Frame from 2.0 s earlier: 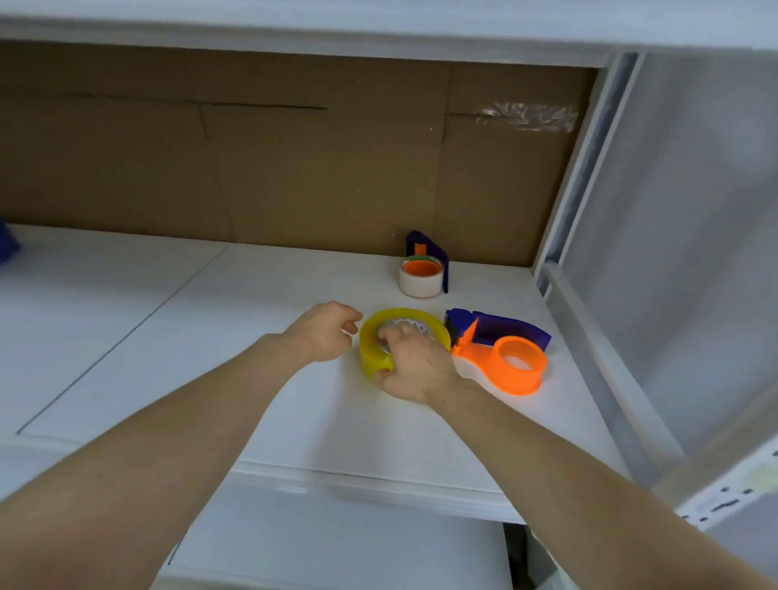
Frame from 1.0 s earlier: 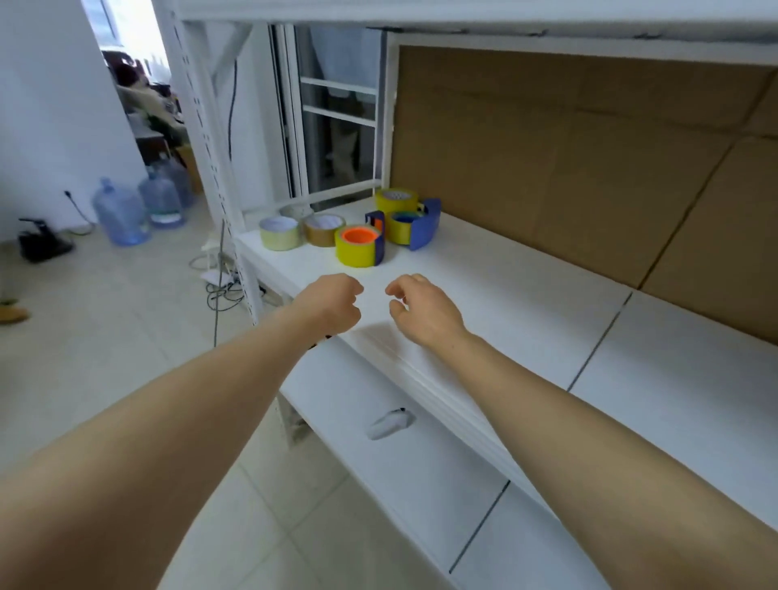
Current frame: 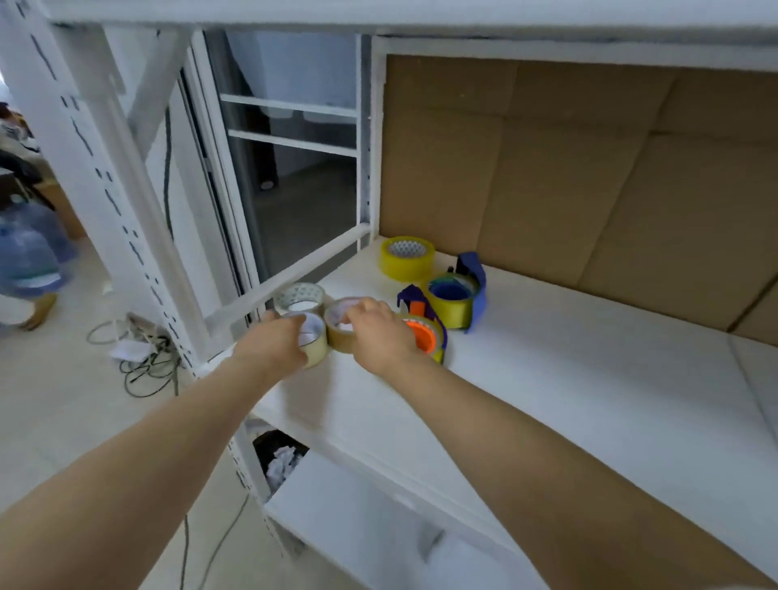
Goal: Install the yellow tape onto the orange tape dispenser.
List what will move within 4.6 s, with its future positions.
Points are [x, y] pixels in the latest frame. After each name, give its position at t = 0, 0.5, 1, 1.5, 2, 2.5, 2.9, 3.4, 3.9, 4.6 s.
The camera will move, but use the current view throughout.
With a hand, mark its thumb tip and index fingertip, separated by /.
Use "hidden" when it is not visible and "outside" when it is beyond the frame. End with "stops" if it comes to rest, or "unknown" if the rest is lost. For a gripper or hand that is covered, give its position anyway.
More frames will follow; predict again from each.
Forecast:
large yellow tape roll: hidden [621, 375] outside outside outside outside outside hidden hidden hidden
left hand: [301, 352]/[300, 321] [424, 345]/[409, 329] outside outside outside outside outside unknown
right hand: [358, 341]/[345, 312] [439, 354]/[440, 331] outside unknown

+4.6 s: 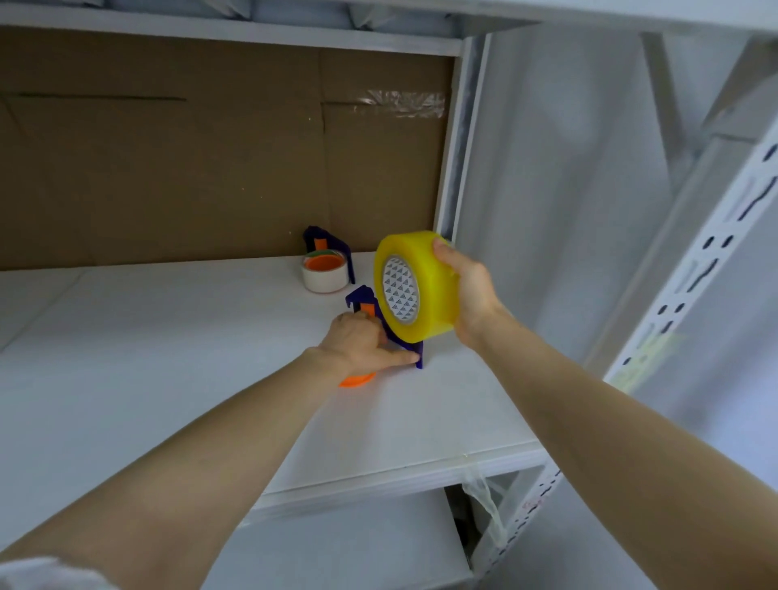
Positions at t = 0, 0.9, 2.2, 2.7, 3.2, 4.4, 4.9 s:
large yellow tape roll: [416, 286] [363, 322] [393, 351] [399, 349] [381, 332] [393, 339] [386, 333]
orange and blue tape dispenser: [371, 341] [374, 365] [388, 323] [392, 321] [388, 303] [364, 312] [354, 310]
left hand: [419, 357]/[389, 336] [323, 313]/[336, 325] [372, 319]/[363, 309] [400, 391]/[413, 347] [336, 309]/[351, 307] [374, 327]/[366, 320] [364, 325]/[352, 318]
right hand: [427, 242]/[422, 254] [349, 353]/[348, 314] [396, 347]/[396, 318] [406, 318]/[420, 315] [396, 330]/[407, 317] [393, 302]/[388, 312] [390, 328]/[383, 316]

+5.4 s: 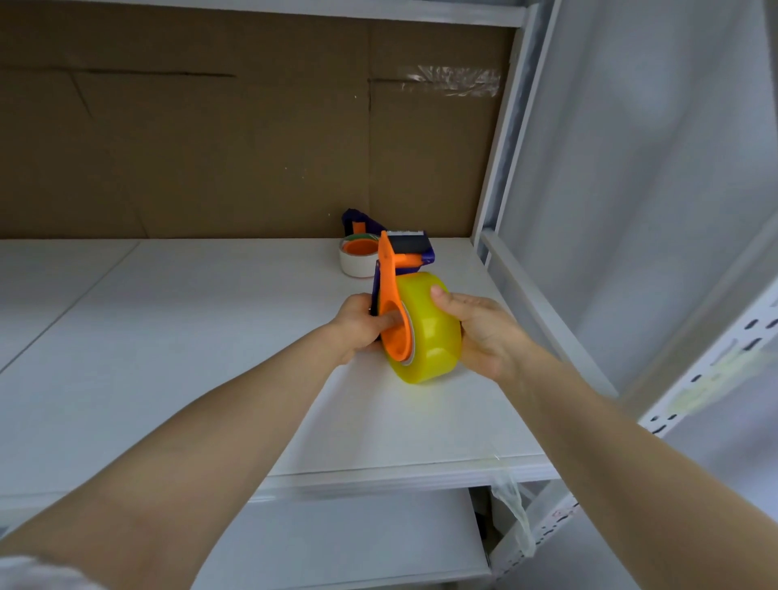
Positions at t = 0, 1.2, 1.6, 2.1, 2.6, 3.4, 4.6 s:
large yellow tape roll: [424, 327] [427, 329] [423, 327] [423, 328] [406, 321] [408, 327] [417, 325]
orange and blue tape dispenser: [394, 296] [398, 297] [395, 295] [392, 293] [379, 287] [378, 299] [387, 300]
left hand: [401, 311]/[393, 305] [406, 317]/[398, 306] [405, 313]/[399, 309] [393, 271]/[409, 279] [369, 240]/[380, 267] [396, 266]/[393, 274] [412, 264]/[408, 279]
right hand: [425, 290]/[425, 297] [436, 318]/[427, 307] [436, 358]/[423, 307] [417, 269]/[427, 289] [419, 327]/[406, 310] [409, 298]/[412, 300] [420, 314]/[427, 275]

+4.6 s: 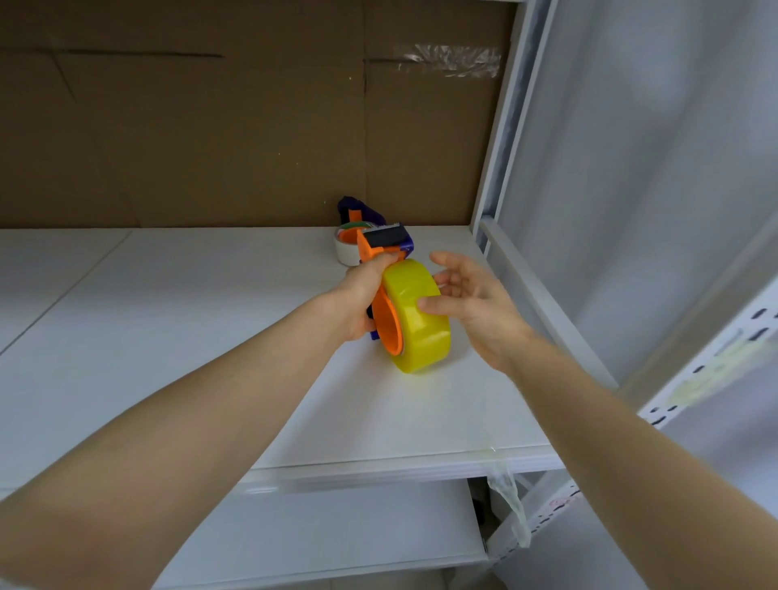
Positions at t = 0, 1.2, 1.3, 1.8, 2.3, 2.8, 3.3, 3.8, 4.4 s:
large yellow tape roll: [413, 315] [418, 305] [418, 307] [419, 311] [421, 316] [434, 319] [436, 319] [422, 320] [429, 320]
orange and blue tape dispenser: [383, 290] [441, 320] [443, 310] [451, 306] [455, 306] [470, 312] [464, 317] [458, 315] [464, 319]
left hand: [408, 253]/[404, 268] [429, 295]/[429, 291] [423, 274]/[424, 287] [419, 273]/[420, 285] [431, 274]/[425, 292] [448, 278]/[435, 299] [440, 298]/[442, 302] [426, 265]/[423, 294] [440, 266]/[434, 292]
right hand: [415, 304]/[423, 264] [447, 237]/[447, 235] [452, 238]/[451, 237] [465, 238]/[462, 238] [456, 234]/[469, 244] [484, 276]/[499, 279] [485, 266]/[493, 270] [479, 286]/[489, 290] [469, 304]/[480, 300]

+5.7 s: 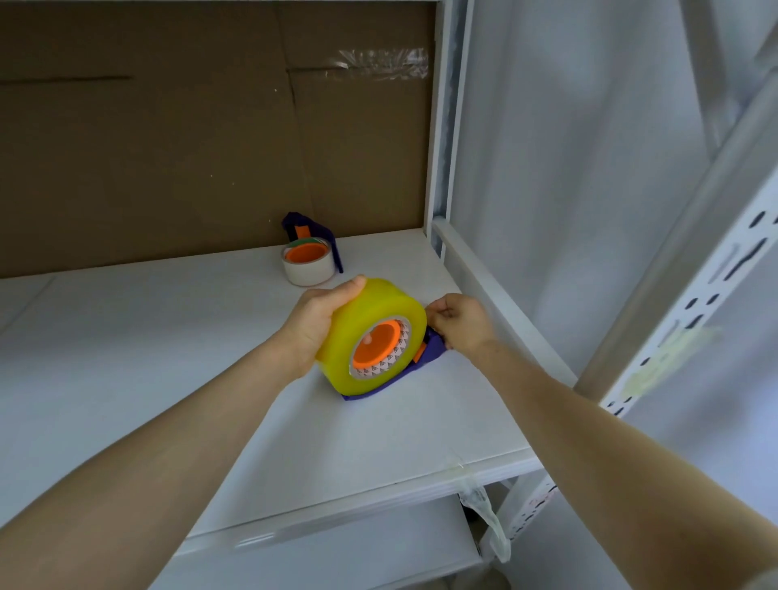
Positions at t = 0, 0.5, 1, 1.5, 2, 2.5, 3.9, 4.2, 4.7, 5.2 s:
large yellow tape roll: [372, 337] [376, 338] [369, 343] [365, 343] [365, 344] [367, 342] [328, 354] [324, 358] stops
orange and blue tape dispenser: [407, 349] [410, 352] [408, 354] [404, 351] [404, 358] [404, 356] [375, 341] [372, 341] stops
left hand: [364, 277]/[380, 290] [365, 274]/[378, 291] [357, 288]/[366, 298] [350, 290]/[361, 299] [352, 291]/[362, 303] [354, 283]/[360, 301] [288, 304]/[311, 306] [293, 315]/[311, 325] [322, 297]/[333, 315] [325, 291]/[328, 318]
right hand: [424, 314]/[423, 317] [429, 327]/[430, 321] [421, 323]/[421, 318] [411, 315]/[414, 306] [423, 336]/[412, 321] [427, 334]/[425, 326] [411, 270]/[405, 280] [366, 281]/[391, 291] [362, 299]/[382, 302] [363, 319]/[382, 307]

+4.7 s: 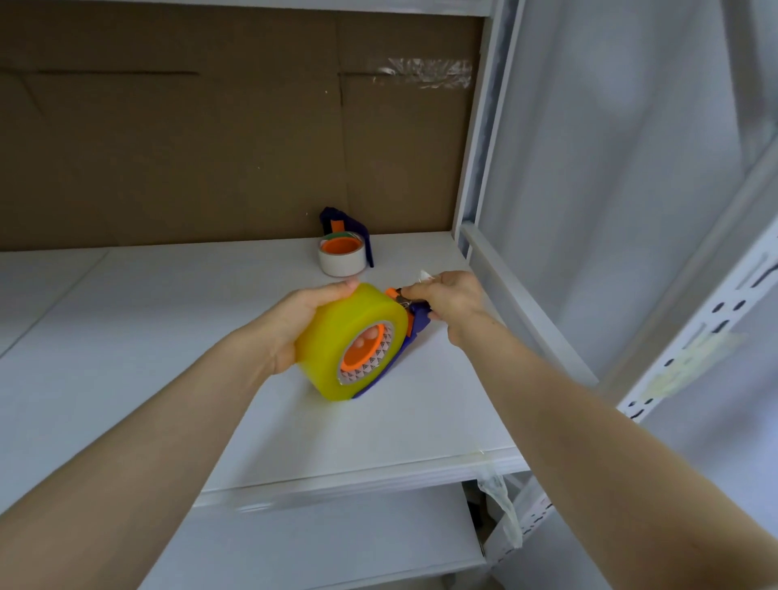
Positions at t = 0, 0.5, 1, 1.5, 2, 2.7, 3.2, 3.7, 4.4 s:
large yellow tape roll: [354, 342] [359, 341] [365, 341] [364, 340] [362, 338] [358, 337] [364, 335] [362, 336] [373, 326]
orange and blue tape dispenser: [396, 331] [401, 333] [408, 335] [407, 334] [409, 332] [406, 330] [409, 336] [407, 336] [412, 310]
left hand: [364, 282]/[371, 301] [367, 277]/[367, 302] [368, 272]/[375, 302] [373, 282]/[371, 305] [377, 284]/[376, 307] [367, 281]/[367, 302] [380, 284]/[378, 304] [370, 283]/[367, 295] [362, 284]/[367, 295]
right hand: [396, 290]/[415, 294] [395, 308]/[413, 300] [405, 307]/[423, 300] [404, 301]/[427, 305] [408, 284]/[427, 292] [423, 303]/[423, 284] [416, 317]/[419, 297] [424, 321]/[422, 307] [424, 254]/[425, 265]

